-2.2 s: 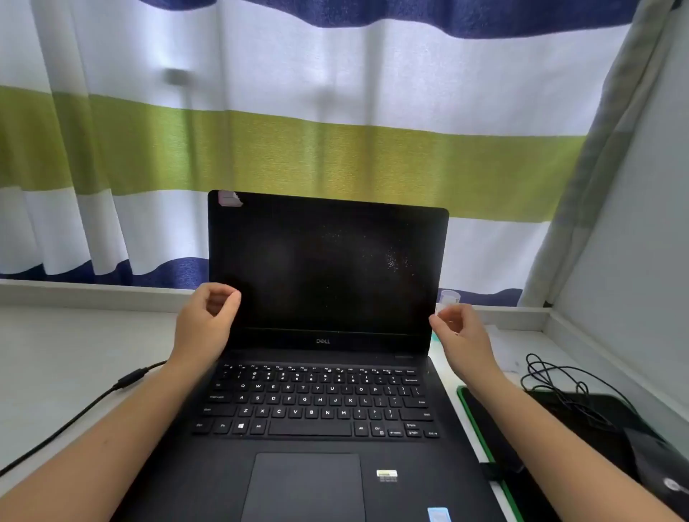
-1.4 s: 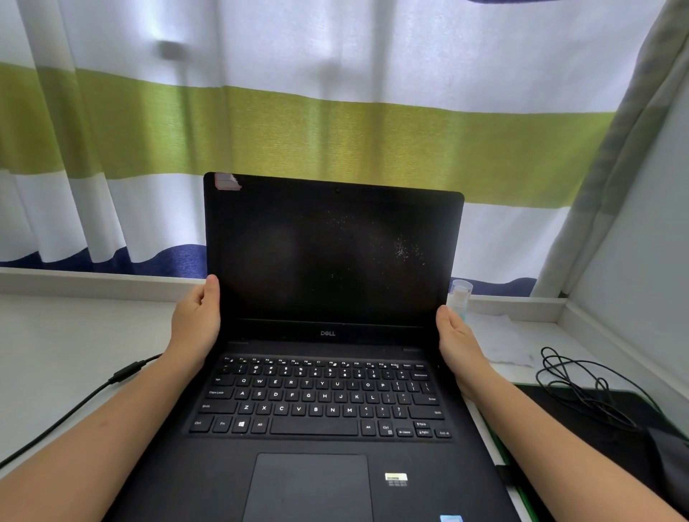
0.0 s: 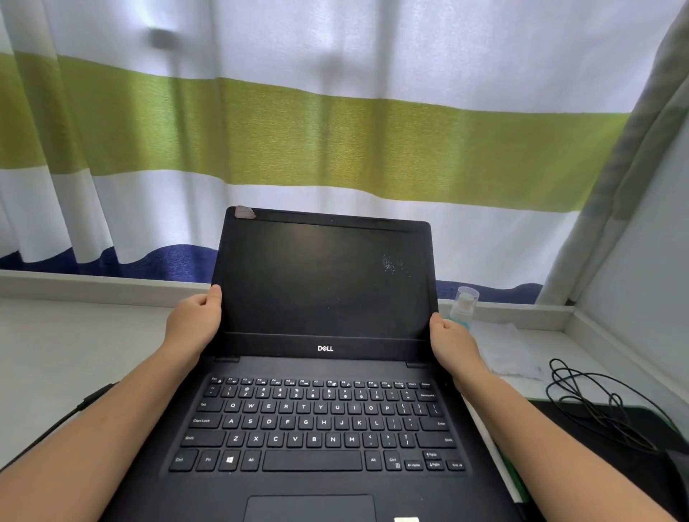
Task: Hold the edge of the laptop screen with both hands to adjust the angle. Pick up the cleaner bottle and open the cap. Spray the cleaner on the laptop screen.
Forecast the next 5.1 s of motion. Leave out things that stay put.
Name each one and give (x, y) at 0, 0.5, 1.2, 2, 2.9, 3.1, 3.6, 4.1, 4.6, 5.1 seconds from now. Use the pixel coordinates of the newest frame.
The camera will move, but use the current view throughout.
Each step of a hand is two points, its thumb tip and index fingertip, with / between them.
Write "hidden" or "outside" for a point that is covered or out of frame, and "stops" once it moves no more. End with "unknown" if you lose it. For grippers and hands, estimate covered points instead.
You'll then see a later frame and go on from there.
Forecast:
small spray bottle of blue cleaner: (462, 312) (462, 312) (462, 312) (456, 315) (448, 334) (454, 372) (420, 324) (415, 338) (416, 325) (416, 290)
clear plastic bottle cap: (466, 297) (466, 297) (466, 297) (461, 290) (452, 294) (483, 297) (473, 336) (469, 366) stops
left hand: (214, 281)/(220, 311) (214, 294)/(217, 322) (229, 291)/(220, 302) (392, 323)/(379, 299) (457, 334)/(456, 332) (456, 375)/(462, 368) (430, 341)/(422, 317) (426, 358)/(418, 327) (425, 339)/(411, 320) (404, 327)/(405, 326)
right hand: (439, 316)/(433, 341) (436, 327)/(428, 345) (454, 304)/(457, 316) (443, 294)/(465, 285) (439, 284)/(445, 300) (474, 272)/(479, 288) (459, 339)/(456, 321) (464, 363)/(462, 332) (417, 295)/(413, 270) (395, 284)/(415, 253)

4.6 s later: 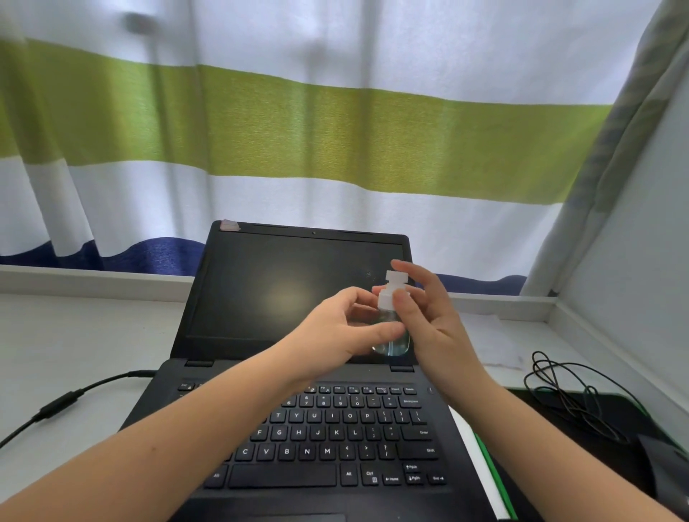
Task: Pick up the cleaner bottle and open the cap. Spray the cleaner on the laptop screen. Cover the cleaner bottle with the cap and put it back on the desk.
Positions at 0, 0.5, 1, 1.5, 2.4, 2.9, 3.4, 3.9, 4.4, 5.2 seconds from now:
small spray bottle of blue cleaner: (393, 315) (397, 282) (428, 267) (432, 274) (407, 258) (434, 260) (444, 281) (430, 298) (411, 321) (409, 328)
clear plastic bottle cap: (451, 356) (451, 356) (451, 356) (451, 356) (451, 356) (451, 356) (451, 356) (451, 356) (451, 356) (450, 282)
left hand: (403, 330)/(391, 311) (384, 318)/(386, 317) (262, 276)/(272, 277) (260, 285)/(271, 287) (266, 286)/(277, 292) (270, 290)/(281, 295) (369, 307)/(376, 305) (430, 314)/(421, 288) (415, 336)/(412, 311) (413, 345)/(416, 313)
right hand: (395, 286)/(392, 261) (377, 275)/(396, 245) (415, 259)/(436, 240) (417, 264)/(442, 245) (393, 251)/(413, 237) (419, 248)/(440, 231) (431, 270)/(445, 241) (412, 285)/(430, 253) (440, 356)/(439, 324) (463, 287)/(456, 275)

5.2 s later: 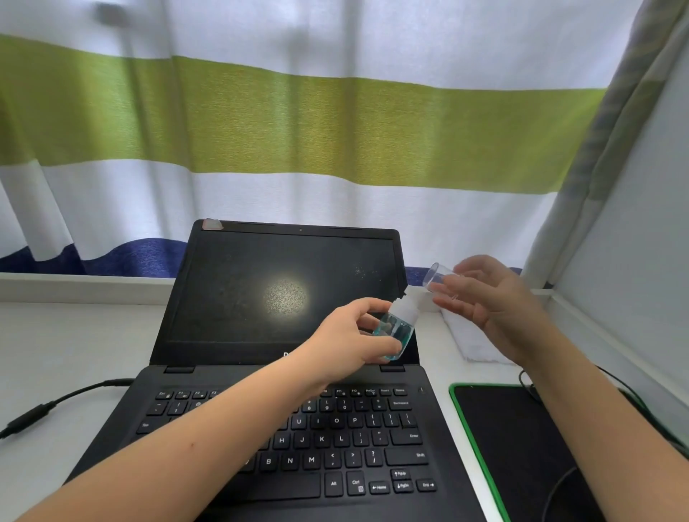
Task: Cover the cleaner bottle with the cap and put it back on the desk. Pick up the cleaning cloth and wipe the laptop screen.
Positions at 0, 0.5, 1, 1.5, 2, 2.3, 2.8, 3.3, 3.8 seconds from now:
small spray bottle of blue cleaner: (397, 326) (404, 332) (401, 309) (408, 305) (450, 294) (435, 305) stops
clear plastic bottle cap: (438, 278) (425, 272) (413, 273) (422, 270) (459, 272) (440, 284) stops
white cleaning cloth: (473, 340) (473, 340) (473, 340) (473, 340) (473, 340) (473, 340) (473, 340) (470, 303) hidden
left hand: (401, 345)/(404, 311) (411, 353)/(414, 318) (407, 330)/(402, 299) (413, 324)/(416, 289) (365, 335)/(374, 324) (357, 345)/(364, 340) (355, 347)/(366, 342) (360, 343)/(368, 342) (306, 316)/(314, 314)
right hand: (450, 283)/(445, 270) (433, 271)/(418, 257) (421, 284)/(415, 244) (409, 286)/(413, 254) (442, 286)/(456, 253) (427, 295)/(436, 273) (449, 327)/(467, 297) (483, 300)/(480, 320) (430, 265)/(438, 277)

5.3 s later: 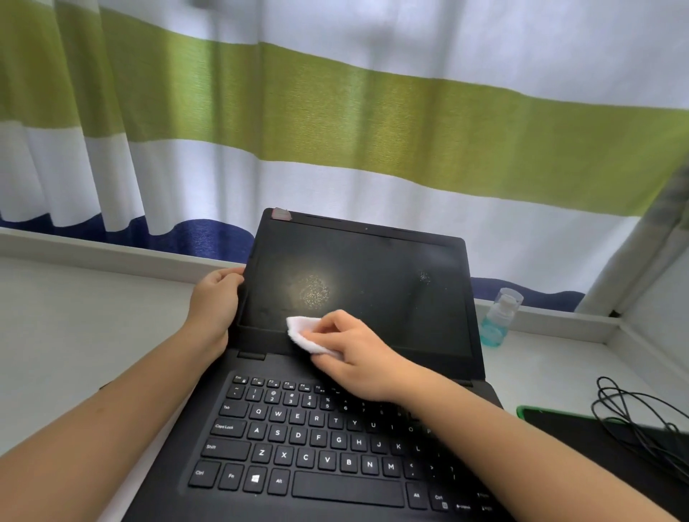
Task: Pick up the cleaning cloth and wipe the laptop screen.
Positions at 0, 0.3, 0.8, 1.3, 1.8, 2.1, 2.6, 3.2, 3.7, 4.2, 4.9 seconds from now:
white cleaning cloth: (308, 334) (285, 299) (303, 235) (247, 317) (270, 230) (312, 219) (305, 225) (412, 239) (437, 259) (383, 289) (335, 272)
left hand: (240, 280)/(255, 269) (252, 279)/(265, 277) (242, 275)/(263, 277) (226, 260)/(256, 277) (221, 258)/(255, 274) (220, 260)/(255, 273) (223, 260)/(256, 273) (231, 267)/(254, 272) stops
right hand: (313, 353)/(295, 345) (281, 324)/(272, 295) (302, 250)/(304, 223) (262, 330)/(242, 322) (275, 240)/(266, 219) (318, 228)/(319, 205) (301, 238)/(305, 211) (410, 248)/(419, 229) (437, 273)/(441, 250) (372, 308)/(369, 274) (348, 259)/(326, 241)

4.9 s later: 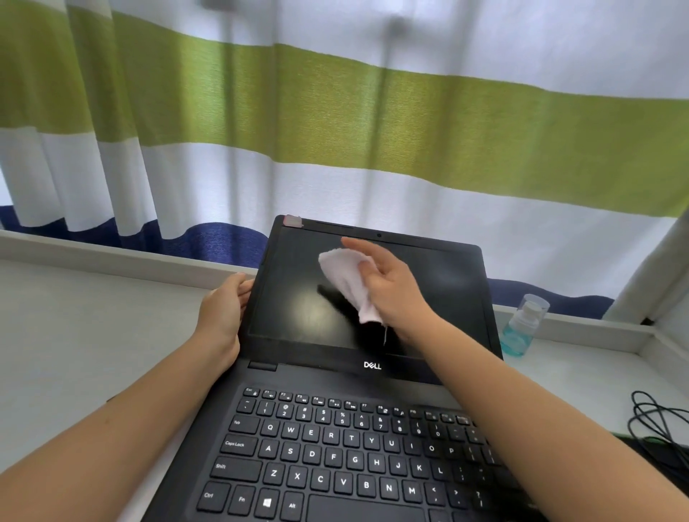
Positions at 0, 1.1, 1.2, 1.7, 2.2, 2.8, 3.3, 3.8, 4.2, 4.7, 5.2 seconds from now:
white cleaning cloth: (350, 280) (274, 293) (294, 291) (434, 292) (455, 279) (256, 330) (348, 341) (248, 325) (278, 253) (258, 309) hidden
left hand: (246, 272)/(266, 278) (230, 265)/(263, 279) (232, 264)/(267, 280) (236, 266)/(269, 279) (236, 265)/(265, 276) (233, 265)/(267, 281) stops
right hand: (362, 264)/(339, 245) (265, 324)/(255, 286) (289, 320)/(279, 283) (427, 317)/(419, 282) (472, 314)/(448, 278) (298, 339)/(256, 332) (383, 340)/(345, 346) (279, 332)/(240, 321) (302, 266)/(272, 243) (286, 319)/(260, 309) (260, 261)/(265, 228)

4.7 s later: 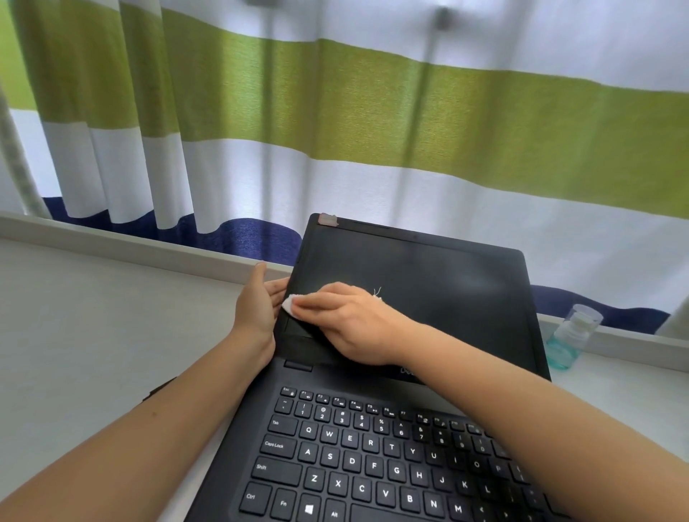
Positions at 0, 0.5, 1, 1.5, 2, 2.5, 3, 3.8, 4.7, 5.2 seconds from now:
white cleaning cloth: (294, 307) hidden hidden hidden (504, 291) (522, 360) (519, 375) (315, 339) (362, 359) (470, 380)
left hand: (266, 262)/(302, 279) (267, 259)/(302, 278) (266, 260)/(305, 278) (267, 260)/(304, 278) (268, 260)/(303, 279) (283, 272)/(302, 277) (289, 277)/(302, 277) (279, 268)/(302, 280) (271, 270)/(294, 274) (302, 282)/(303, 267)
right hand: (323, 318)/(296, 307) (296, 259)/(302, 225) (373, 238)/(386, 213) (473, 252)/(489, 235) (498, 307)/(504, 280) (542, 386)/(512, 349) (557, 375)/(513, 375) (351, 340)/(309, 330) (397, 353)/(365, 369) (494, 378)/(471, 397)

